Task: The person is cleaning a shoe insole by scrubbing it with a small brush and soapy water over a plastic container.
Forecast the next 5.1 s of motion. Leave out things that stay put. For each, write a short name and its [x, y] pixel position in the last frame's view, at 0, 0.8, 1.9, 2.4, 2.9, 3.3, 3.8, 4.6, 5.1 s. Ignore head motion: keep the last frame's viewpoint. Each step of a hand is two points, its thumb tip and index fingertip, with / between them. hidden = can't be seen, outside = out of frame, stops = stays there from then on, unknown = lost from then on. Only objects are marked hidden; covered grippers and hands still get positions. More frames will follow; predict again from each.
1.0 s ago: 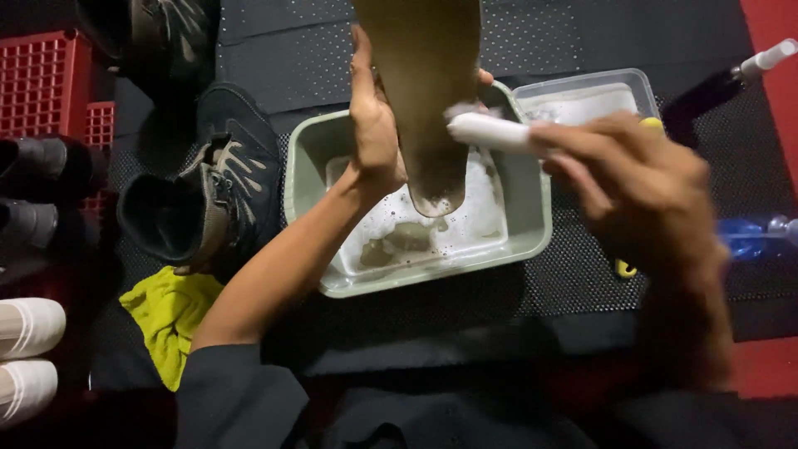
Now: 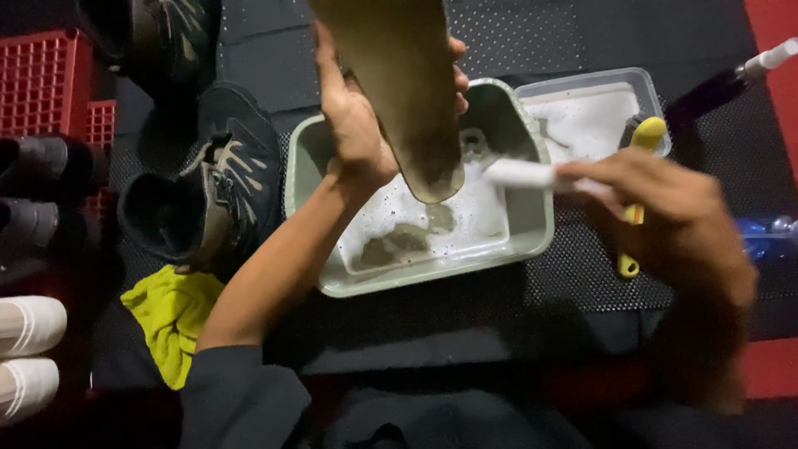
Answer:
olive-brown shoe insole: [399, 69] [433, 75] [444, 80] [457, 86] [472, 88] [473, 94] [466, 87] [463, 84] [420, 69]
small white brush: [561, 180] [545, 111] [627, 118] [535, 146] [520, 105] [497, 140] [594, 156] [492, 189] [500, 206]
left hand: [315, 26]/[452, 47] [357, 61]/[368, 25] [379, 35]/[492, 69] [401, 40]/[502, 81] [420, 50]/[509, 92] [411, 44]/[510, 106] [413, 43]/[510, 81] [414, 37]/[510, 80] [346, 22]/[463, 36]
right hand: [577, 205]/[562, 174] [558, 121]/[552, 96] [630, 125]/[636, 105] [549, 164]/[537, 139] [538, 114]/[527, 95] [509, 166]/[494, 128] [585, 161]/[589, 153] [497, 201]/[484, 179] [511, 225]/[493, 201]

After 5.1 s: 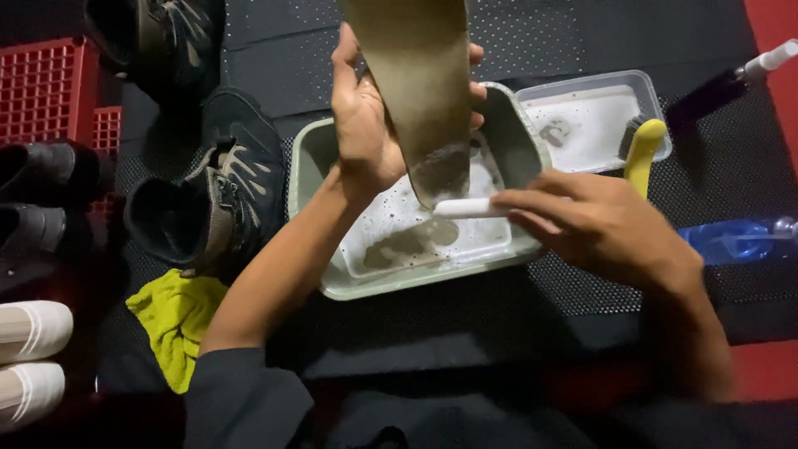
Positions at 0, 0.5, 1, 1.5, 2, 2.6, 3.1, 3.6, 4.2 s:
olive-brown shoe insole: [420, 72] [458, 82] [491, 100] [481, 98] [479, 92] [501, 125] [495, 121] [436, 76] [364, 89]
small white brush: [501, 207] [590, 166] [646, 58] [612, 62] [611, 136] [622, 111] [636, 74] [614, 158] [564, 189]
left hand: [348, 27]/[463, 39] [400, 42]/[502, 68] [448, 63]/[533, 113] [439, 60]/[521, 107] [489, 115]/[465, 31] [522, 171]/[479, 67] [519, 161]/[483, 63] [447, 97]/[444, 22] [342, 77]/[373, 14]
right hand: [512, 226]/[494, 202] [573, 163]/[580, 158] [645, 55]/[657, 37] [611, 71]/[613, 53] [608, 144]/[615, 136] unknown

